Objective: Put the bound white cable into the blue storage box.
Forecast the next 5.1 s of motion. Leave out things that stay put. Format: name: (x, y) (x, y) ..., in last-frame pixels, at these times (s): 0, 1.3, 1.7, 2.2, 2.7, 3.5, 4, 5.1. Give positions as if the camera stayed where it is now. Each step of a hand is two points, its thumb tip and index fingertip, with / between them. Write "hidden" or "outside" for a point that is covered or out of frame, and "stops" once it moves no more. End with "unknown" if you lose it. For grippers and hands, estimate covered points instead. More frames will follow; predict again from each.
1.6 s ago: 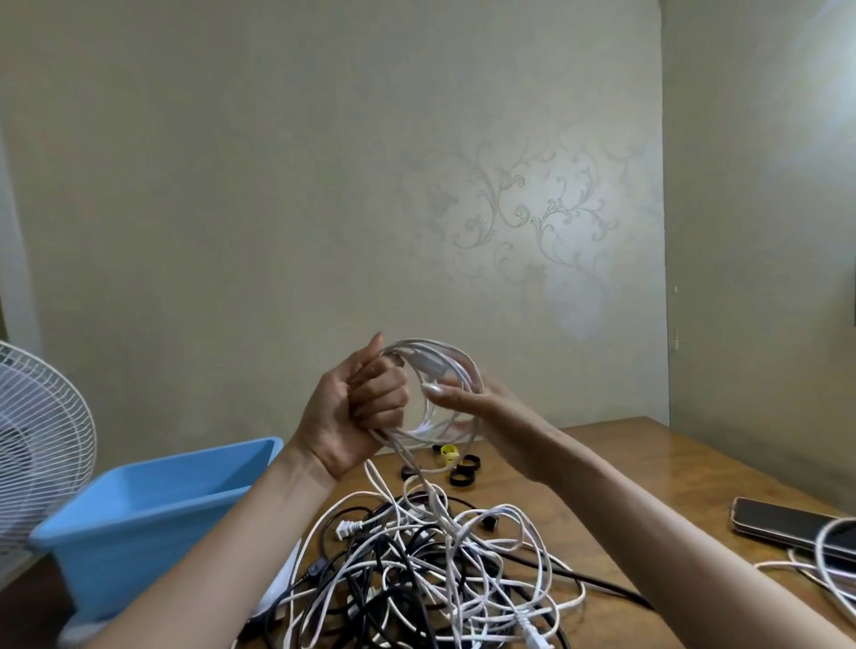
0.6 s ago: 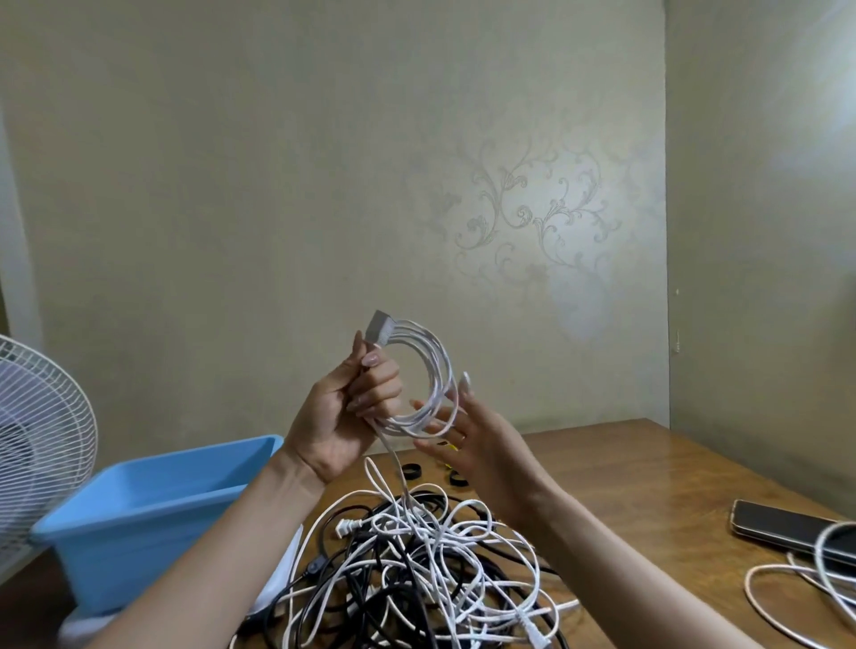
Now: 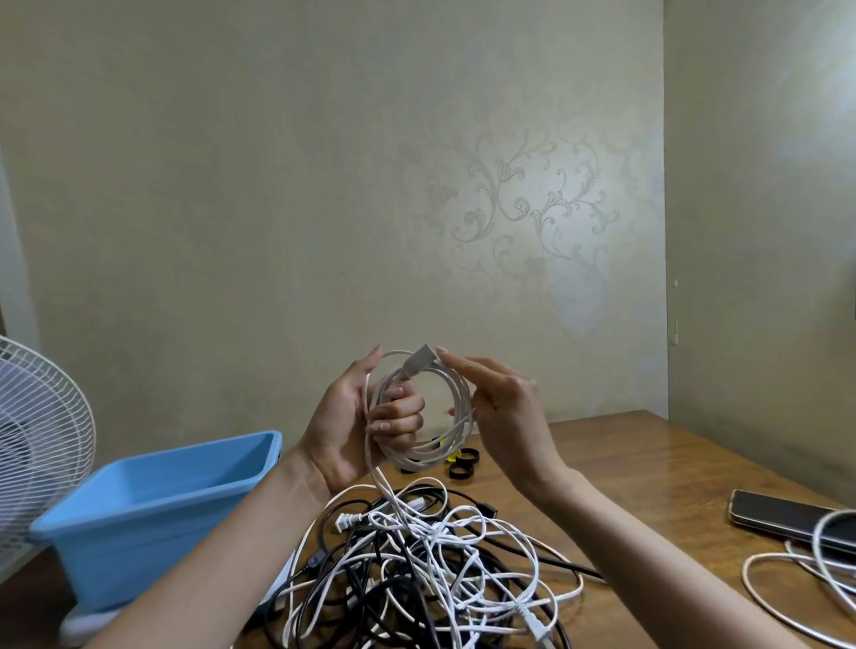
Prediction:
white extension cord: (419, 408) (390, 359) (403, 384) (417, 402) (381, 401) (420, 399) (404, 414) (401, 352)
left hand: (387, 349)/(388, 395) (362, 335)/(359, 342) (387, 331)/(373, 370) (414, 354)/(455, 360) (390, 376)/(384, 400) (422, 365)/(453, 374) (404, 373)/(435, 392) (347, 283)/(345, 320)
right hand: (470, 387)/(440, 349) (486, 401)/(493, 421) (512, 331)/(473, 328) (427, 362)/(420, 360) (482, 367)/(461, 356) (420, 363)/(426, 372) (444, 408)/(439, 365) (406, 485)/(396, 491)

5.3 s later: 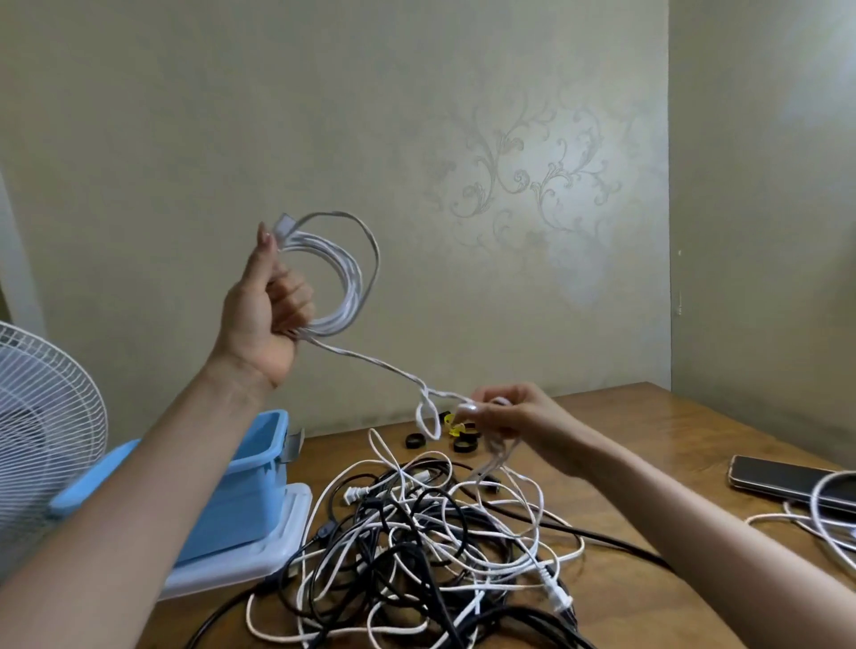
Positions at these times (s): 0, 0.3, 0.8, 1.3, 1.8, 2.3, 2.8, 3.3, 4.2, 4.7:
white extension cord: (341, 301) (271, 304) (280, 297) (317, 246) (316, 262) (256, 305) (333, 242) (334, 195) (353, 236) (360, 227)
left hand: (268, 231)/(268, 283) (190, 231)/(223, 261) (221, 230)/(229, 273) (293, 181)/(300, 186) (303, 211)/(282, 223) (240, 263)/(222, 274) (309, 184)/(312, 186) (301, 130)/(298, 136) (374, 180)/(384, 194) (371, 195)/(366, 193)
right hand: (463, 414)/(457, 428) (508, 309)/(506, 315) (416, 125)/(426, 141) (409, 329)/(388, 297) (383, 253)/(399, 279) (462, 264)/(486, 288) (337, 313)/(339, 312) (367, 241)/(354, 245) (412, 255)/(391, 261) (402, 242)/(404, 237)

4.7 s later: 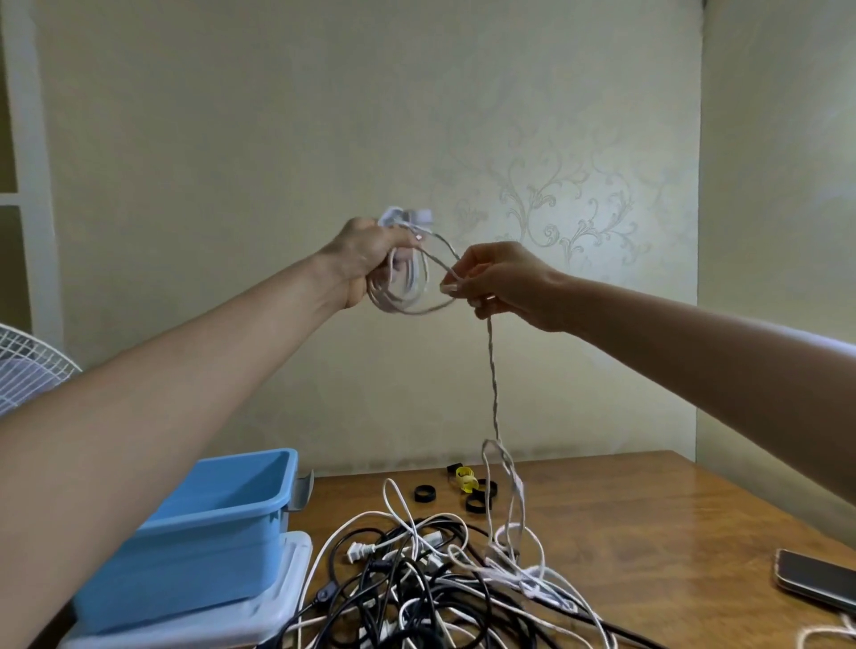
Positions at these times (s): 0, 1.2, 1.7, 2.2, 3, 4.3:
white extension cord: (405, 274) (319, 260) (421, 321) (400, 311) (353, 348) (345, 403)
left hand: (419, 243)/(416, 242) (330, 227)/(323, 234) (461, 305)/(445, 303) (411, 266)/(400, 272) (370, 331)/(367, 334) (317, 443)/(315, 437)
right hand: (446, 293)/(449, 289) (485, 264)/(478, 272) (465, 305)/(456, 301) (459, 379)/(463, 392) (537, 235)/(519, 224) (603, 240)/(600, 247)

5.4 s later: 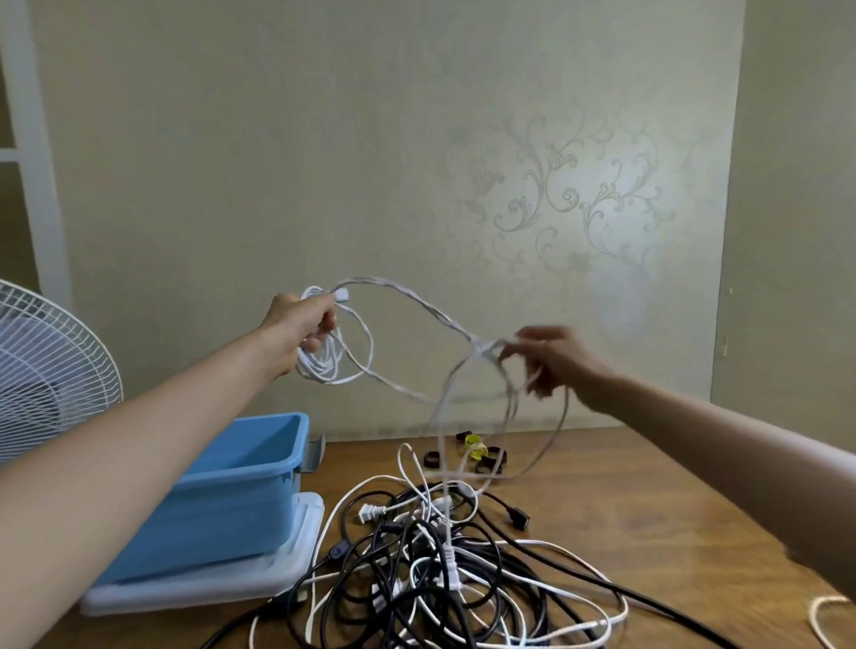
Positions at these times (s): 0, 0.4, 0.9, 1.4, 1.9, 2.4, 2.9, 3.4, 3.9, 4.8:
white extension cord: (341, 341) (313, 361) (305, 364) (338, 319) (307, 343) (342, 383) (437, 405) (373, 385) (357, 350) (392, 320)
left hand: (334, 311)/(331, 317) (299, 349)/(297, 360) (293, 329)/(296, 338) (334, 289)/(331, 298) (287, 330)/(284, 330) (360, 375)/(358, 366) (472, 350)/(444, 407) (386, 335)/(386, 350) (349, 288)/(362, 305) (432, 333)/(416, 327)
right hand: (507, 347)/(505, 363) (616, 311)/(611, 302) (576, 384)/(557, 381) (457, 411)/(460, 426) (673, 334)/(661, 341) (523, 324)/(503, 336) (489, 226)/(473, 228) (559, 283)/(551, 288) (505, 314)/(491, 326) (420, 311)/(437, 337)

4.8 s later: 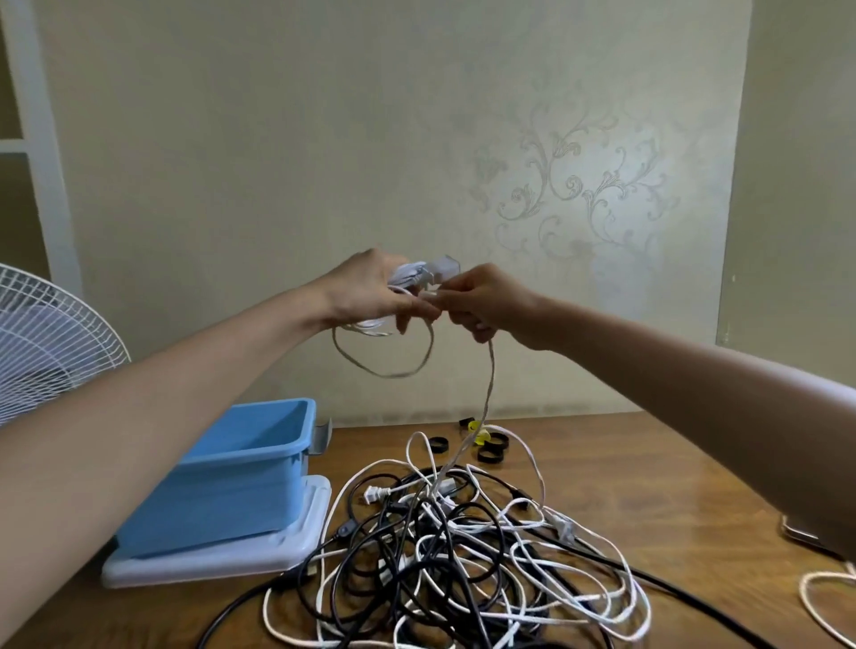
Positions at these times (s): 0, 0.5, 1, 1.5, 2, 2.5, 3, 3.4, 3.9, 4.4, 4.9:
white extension cord: (397, 305) (278, 269) (173, 308) (202, 301) (402, 269) (382, 262) (388, 248) (378, 249) (348, 292) (305, 314) (284, 324)
left hand: (435, 318)/(420, 312) (294, 242)/(280, 240) unknown
right hand: (424, 296)/(440, 321) (530, 258)/(549, 281) (637, 312)/(637, 329) (672, 359)/(672, 366) (419, 269)/(423, 285) (464, 282)/(455, 278) (487, 244)/(462, 250) (477, 268)/(466, 264) (502, 331)/(492, 330) (527, 345)/(514, 358) (542, 352)/(525, 357)

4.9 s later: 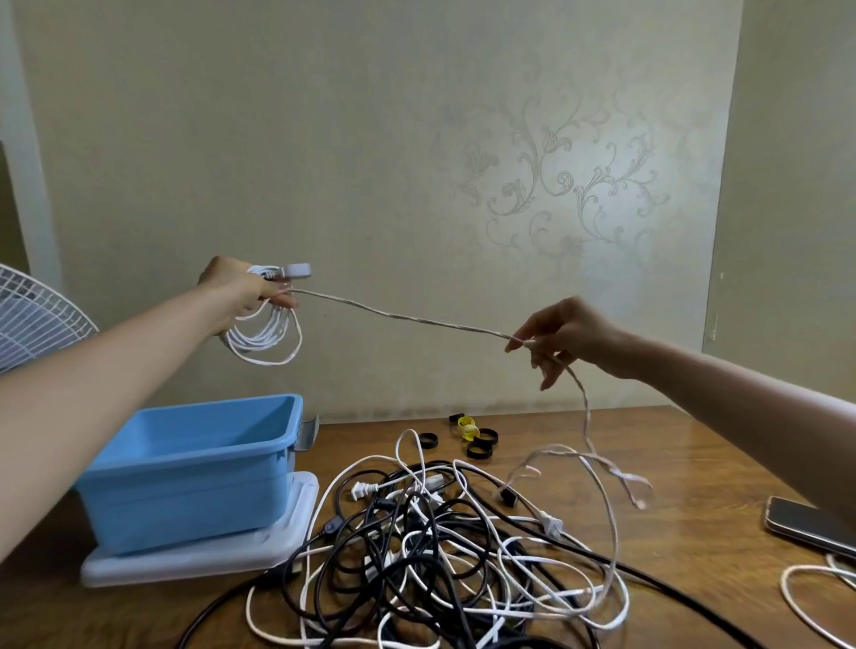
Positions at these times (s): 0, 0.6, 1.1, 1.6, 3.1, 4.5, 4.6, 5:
white extension cord: (267, 318) (427, 355) (397, 286) (345, 293) (359, 279) (327, 329) (327, 309) (441, 354)
left hand: (289, 287)/(287, 292) (455, 328)/(462, 328) (416, 243)/(413, 247) (366, 251)/(361, 257) (382, 247)/(383, 243) (328, 294)/(334, 290) (320, 263)/(324, 259) (460, 338)/(464, 335)
right hand: (530, 348)/(512, 353) (478, 329)/(475, 317) (496, 281)/(485, 285) (514, 342)/(480, 334) (503, 315)/(477, 306) (505, 344)/(501, 350) (499, 351)/(496, 359) (485, 340)/(477, 348)

